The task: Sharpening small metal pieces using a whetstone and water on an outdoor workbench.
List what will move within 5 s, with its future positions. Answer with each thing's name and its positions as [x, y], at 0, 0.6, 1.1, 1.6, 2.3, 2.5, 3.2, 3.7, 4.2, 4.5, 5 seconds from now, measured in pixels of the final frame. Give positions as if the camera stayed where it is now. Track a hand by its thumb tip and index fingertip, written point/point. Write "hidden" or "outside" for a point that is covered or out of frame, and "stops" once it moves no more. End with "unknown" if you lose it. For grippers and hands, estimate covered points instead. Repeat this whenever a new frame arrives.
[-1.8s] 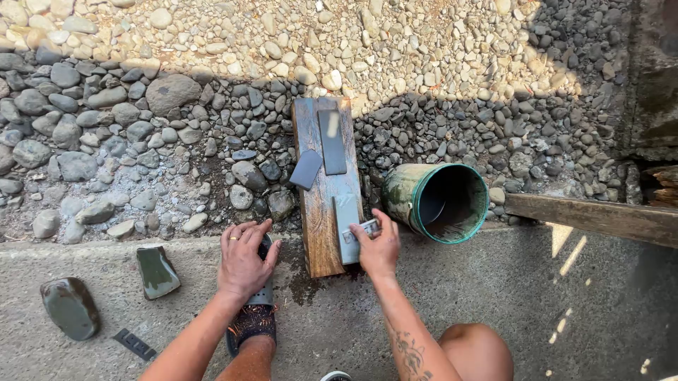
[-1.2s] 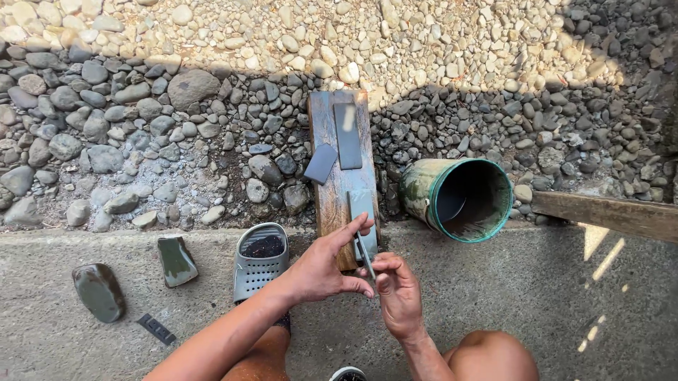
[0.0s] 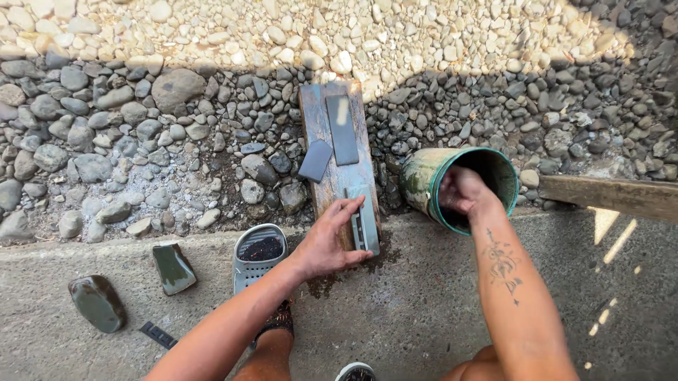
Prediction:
small slotted silver metal blade: [359, 229] [365, 234] [363, 237] [375, 263] [386, 272] [385, 272] [382, 271] [380, 276] [382, 272] [377, 273] [376, 272]
left hand: [368, 262]/[364, 199] [372, 264]/[361, 202] [369, 270]/[359, 208] [375, 297]/[377, 226] [380, 308]/[390, 239] [380, 311]/[389, 240] [373, 310]/[384, 240] [372, 309]/[385, 241] [375, 310]/[380, 231] [379, 296]/[376, 221] [375, 291]/[374, 221]
right hand: [444, 170]/[449, 176] [449, 173]/[445, 189] [453, 182]/[441, 208] [393, 249]/[384, 244] [376, 307]/[375, 255] [377, 302]/[374, 256] [377, 295]/[370, 251] [381, 286]/[368, 258] [389, 266]/[370, 249] [381, 273]/[373, 266] [383, 270]/[371, 264]

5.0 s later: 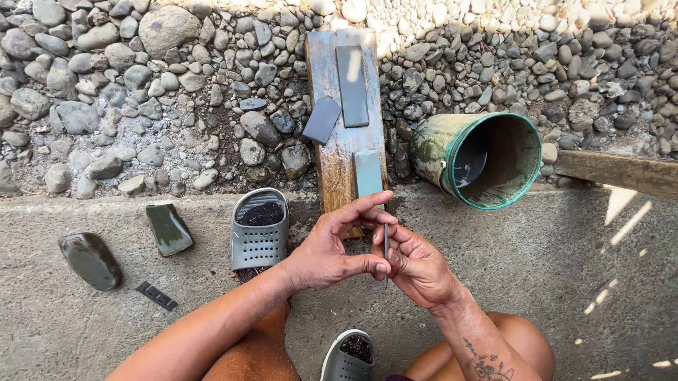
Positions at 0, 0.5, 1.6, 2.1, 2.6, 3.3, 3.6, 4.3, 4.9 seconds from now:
small slotted silver metal blade: [386, 251] [385, 228] [384, 208] [380, 218] [376, 231] [390, 195] [386, 196] [375, 229] [378, 224]
left hand: [384, 271]/[388, 197] [322, 215]/[320, 181] [301, 216]/[297, 188] [300, 217]/[297, 187] [301, 217]/[297, 188] [301, 220]/[298, 192] [301, 219]/[297, 190] stops
right hand: [393, 248]/[380, 240] [382, 233]/[399, 210] [375, 208]/[399, 197] [370, 221]/[398, 207] [366, 233]/[393, 218] [382, 194]/[409, 183] [378, 197]/[404, 185] [366, 233]/[392, 219] [369, 227]/[395, 214]

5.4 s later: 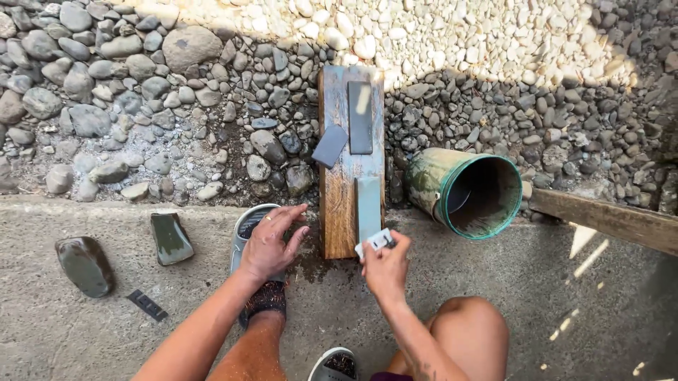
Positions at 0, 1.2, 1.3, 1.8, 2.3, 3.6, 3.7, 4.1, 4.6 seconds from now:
small slotted silver metal blade: [374, 243] [381, 235] [384, 233] [381, 234] [383, 230] [380, 242] [378, 246] stops
right hand: [365, 245]/[390, 234] [373, 240]/[398, 227] [376, 233]/[399, 225] [373, 233]/[396, 226] [374, 228]/[400, 221] [370, 242]/[395, 235] [370, 243]/[395, 238] [368, 245]/[392, 238] [366, 247]/[391, 239]

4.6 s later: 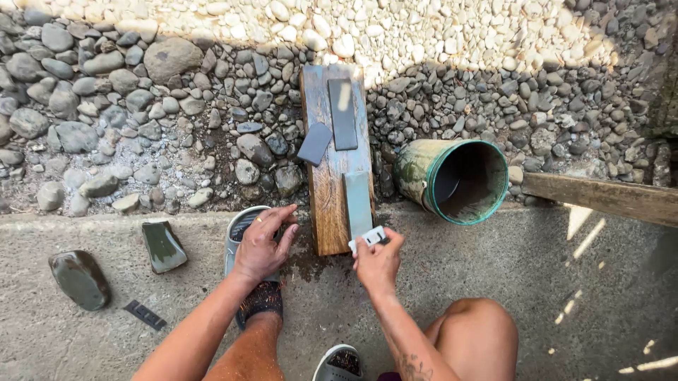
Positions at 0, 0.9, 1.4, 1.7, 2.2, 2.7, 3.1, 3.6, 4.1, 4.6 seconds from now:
small slotted silver metal blade: [368, 240] [364, 194] [364, 189] [365, 198] [369, 223] [373, 217] [369, 234] [370, 219] [368, 226] [366, 242]
left hand: [294, 227]/[294, 204] [295, 226]/[295, 204] [295, 227]/[296, 205] [296, 227]/[296, 206] [297, 229]/[297, 206] [296, 228]/[297, 206] [295, 227]/[296, 205] [266, 213]/[264, 202] [269, 210]/[256, 204] [270, 211]/[257, 205]
right hand: [359, 240]/[384, 231] [354, 191]/[378, 184] [355, 184]/[378, 179] [357, 194]/[380, 189] [359, 223]/[385, 213] [364, 228]/[388, 218] [361, 228]/[386, 221] [363, 223]/[387, 215] [357, 232]/[383, 222] [358, 238]/[384, 229]

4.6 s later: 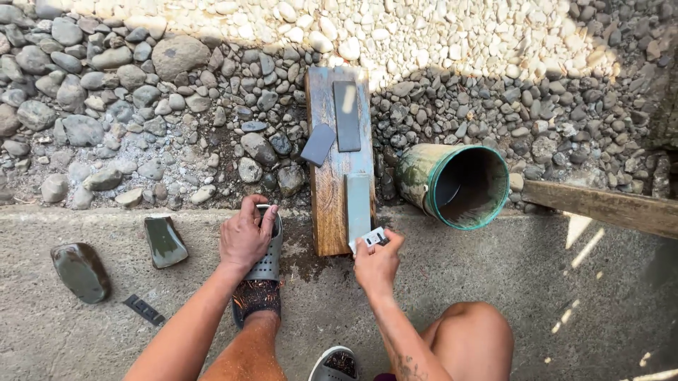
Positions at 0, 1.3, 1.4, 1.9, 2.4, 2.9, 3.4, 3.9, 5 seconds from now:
small slotted silver metal blade: [368, 240] [372, 211] [367, 233] [375, 217] [369, 225] [366, 241] [382, 215] [337, 274] [366, 239]
left hand: [273, 205]/[261, 199] [275, 205]/[263, 201] [273, 205]/[262, 200] [274, 207]/[262, 202] [275, 206]/[263, 202] [274, 207]/[263, 202] [277, 210]/[265, 206] [356, 311]/[351, 233] [380, 275]/[374, 201]
right hand: [360, 236]/[385, 228] [365, 214]/[391, 207] [362, 228]/[386, 220] [367, 216]/[394, 209] [359, 233]/[385, 221] [361, 238]/[386, 228] [373, 216]/[398, 206] [336, 283]/[336, 240] [455, 166]/[463, 165]

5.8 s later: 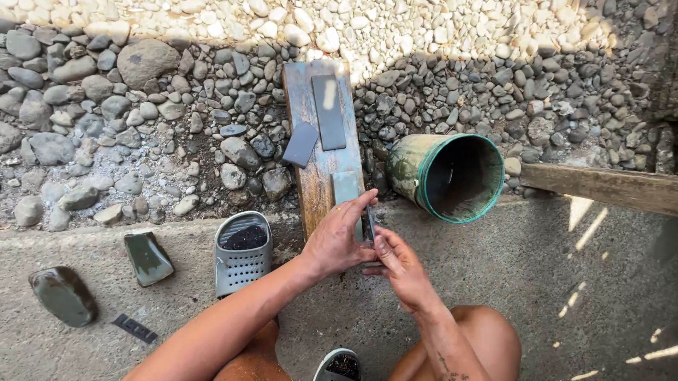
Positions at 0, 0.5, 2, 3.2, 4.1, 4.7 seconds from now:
small slotted silver metal blade: [371, 225] [371, 254] [369, 263] [365, 262] hidden [350, 247]
left hand: [378, 252]/[371, 187] [374, 295]/[383, 218] [372, 310]/[377, 220] [349, 239]/[363, 218] [273, 240]/[266, 210] [269, 239]/[260, 207]
right hand: [380, 240]/[369, 230] [373, 255]/[359, 251] [376, 255]/[360, 250] [369, 248]/[352, 259] [458, 162]/[457, 157] [348, 248]/[372, 231]

